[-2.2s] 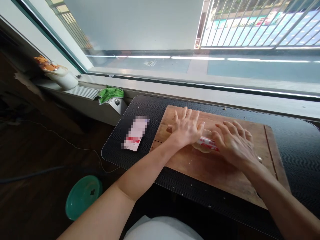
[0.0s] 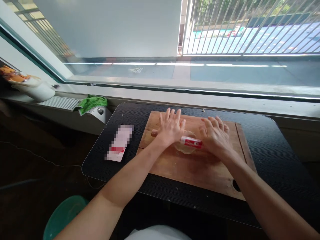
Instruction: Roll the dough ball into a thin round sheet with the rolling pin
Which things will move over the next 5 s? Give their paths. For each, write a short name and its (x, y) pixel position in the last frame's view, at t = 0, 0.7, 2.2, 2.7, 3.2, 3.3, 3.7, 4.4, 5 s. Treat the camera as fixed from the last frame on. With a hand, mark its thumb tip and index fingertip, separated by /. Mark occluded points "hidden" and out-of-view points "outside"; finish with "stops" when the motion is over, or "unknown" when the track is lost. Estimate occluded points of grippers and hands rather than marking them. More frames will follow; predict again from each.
wooden rolling pin with red label: (191, 141) (190, 135) (191, 134) (186, 137) (198, 132) (206, 128) (208, 134) (189, 139) (184, 142)
flattened piece of pale dough: (186, 143) (186, 143) (186, 143) (186, 143) (185, 139) (186, 139) (191, 152) (183, 143) (183, 143)
left hand: (184, 119)/(180, 109) (183, 115)/(179, 108) (180, 121)/(177, 110) (172, 113)/(175, 112) (178, 131)/(178, 129) (181, 132)/(180, 128) (187, 145)/(183, 142) (169, 113)/(168, 115) (180, 126)/(180, 118)
right hand: (201, 125)/(201, 119) (202, 123)/(201, 118) (200, 126)/(201, 119) (196, 142)/(194, 137) (206, 144)/(207, 146) (211, 142)/(212, 145) (215, 147)/(215, 148) (200, 147)/(199, 146) (185, 129)/(186, 123)

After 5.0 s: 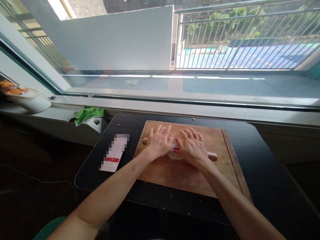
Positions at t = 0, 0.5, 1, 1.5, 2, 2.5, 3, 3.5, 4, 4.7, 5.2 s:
wooden rolling pin with red label: (177, 149) (177, 150) (177, 148) (179, 140) (178, 140) (177, 144) (177, 150) (178, 148) (179, 147) (203, 148) (208, 152)
left hand: (172, 134)/(172, 126) (172, 134)/(171, 124) (171, 130)/(169, 120) (171, 126)/(168, 118) (171, 124)/(167, 116) (170, 127)/(167, 119) (170, 128)/(168, 119) (170, 127)/(166, 117) (158, 128)/(162, 123) (166, 143)/(165, 144) (168, 165)/(169, 155)
right hand: (177, 136)/(178, 131) (181, 137)/(179, 130) (181, 134)/(179, 127) (183, 130)/(182, 123) (183, 128)/(182, 124) (182, 131)/(182, 130) (182, 135)/(181, 131) (183, 134)/(183, 128) (183, 149)/(183, 144) (221, 160)/(216, 157) (179, 128)/(180, 123)

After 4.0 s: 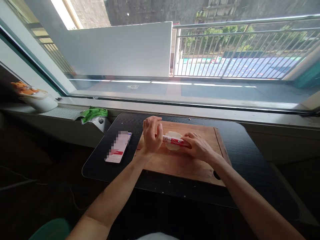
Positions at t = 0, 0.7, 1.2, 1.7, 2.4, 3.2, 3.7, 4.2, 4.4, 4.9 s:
wooden rolling pin with red label: (176, 141) (197, 144) (202, 147) (201, 148) (198, 143) (198, 147) (198, 141) (198, 146) (201, 144) (199, 146)
flattened piece of pale dough: (174, 141) (172, 145) (170, 145) (169, 144) (169, 145) (169, 147) (175, 147) (176, 152) (179, 152) (172, 147)
left hand: (158, 124)/(162, 121) (165, 139)/(165, 141) (167, 158)/(168, 149) (168, 159)/(169, 150) (167, 159)/(169, 150) (164, 147)/(164, 141) (169, 153)/(170, 154) (174, 156)/(173, 159) (177, 157)/(176, 160) (171, 151)/(171, 154)
right hand: (180, 144)/(180, 141) (213, 153)/(209, 151) (176, 127)/(177, 123) (174, 132)/(176, 126) (171, 130)/(173, 127) (172, 131)/(173, 125) (173, 129)/(174, 123) (174, 132)/(174, 127) (177, 131)/(177, 127) (179, 131)/(181, 137)

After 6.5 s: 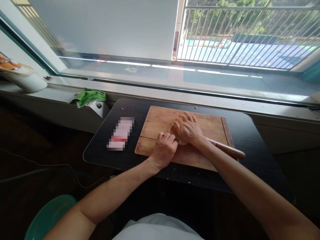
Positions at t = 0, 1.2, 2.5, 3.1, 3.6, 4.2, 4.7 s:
wooden rolling pin with red label: (206, 141) (208, 137) (201, 133) (193, 134) (188, 136) (188, 135) (188, 133)
left hand: (177, 141)/(176, 145) (182, 135)/(176, 131) (168, 140)/(170, 140) (166, 115)/(168, 120) (173, 123)/(170, 122) (176, 123)/(175, 113) (176, 122)/(174, 111)
right hand: (175, 121)/(175, 121) (192, 132)/(195, 135) (174, 126)/(175, 121) (176, 132)/(174, 132) (197, 128)/(193, 124) (194, 127)/(193, 122) (192, 125)/(194, 119)

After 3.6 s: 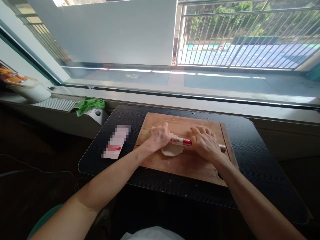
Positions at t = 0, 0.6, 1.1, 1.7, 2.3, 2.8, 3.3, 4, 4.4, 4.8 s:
wooden rolling pin with red label: (186, 142) (186, 141) (185, 139) (186, 146) (185, 138) (184, 139) (184, 145) (184, 138) (185, 139) (184, 132)
left hand: (169, 129)/(167, 128) (173, 129)/(172, 118) (173, 128)/(171, 117) (172, 130)/(172, 119) (173, 124)/(170, 114) (175, 126)/(170, 117) (176, 128)/(172, 117) (177, 125)/(172, 117) (176, 125)/(172, 117) (170, 109)/(168, 106)
right hand: (194, 134)/(190, 129) (191, 133)/(191, 128) (190, 131)/(192, 124) (189, 134)/(189, 127) (188, 128)/(189, 123) (187, 130)/(186, 128) (186, 133)/(186, 127) (185, 128)/(187, 123) (185, 130)/(187, 126) (187, 119)/(188, 118)

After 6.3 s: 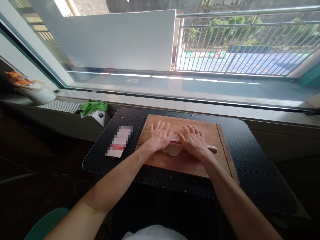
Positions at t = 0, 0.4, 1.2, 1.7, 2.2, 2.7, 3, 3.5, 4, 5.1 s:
wooden rolling pin with red label: (179, 143) (180, 145) (180, 143) (182, 147) (182, 142) (183, 139) (182, 143) (182, 138) (182, 135) (182, 141)
left hand: (171, 132)/(169, 125) (172, 130)/(170, 122) (173, 127)/(169, 119) (173, 128)/(169, 119) (173, 126)/(169, 117) (173, 123)/(167, 116) (172, 126)/(169, 118) (171, 122)/(168, 115) (169, 120)/(167, 112) (172, 123)/(170, 114)
right hand: (180, 134)/(183, 128) (181, 132)/(183, 128) (181, 131)/(181, 132) (181, 132)/(182, 131) (182, 130)/(185, 122) (183, 126)/(187, 120) (183, 130)/(185, 123) (183, 126)/(186, 119) (184, 122)/(188, 117) (184, 128)/(186, 122)

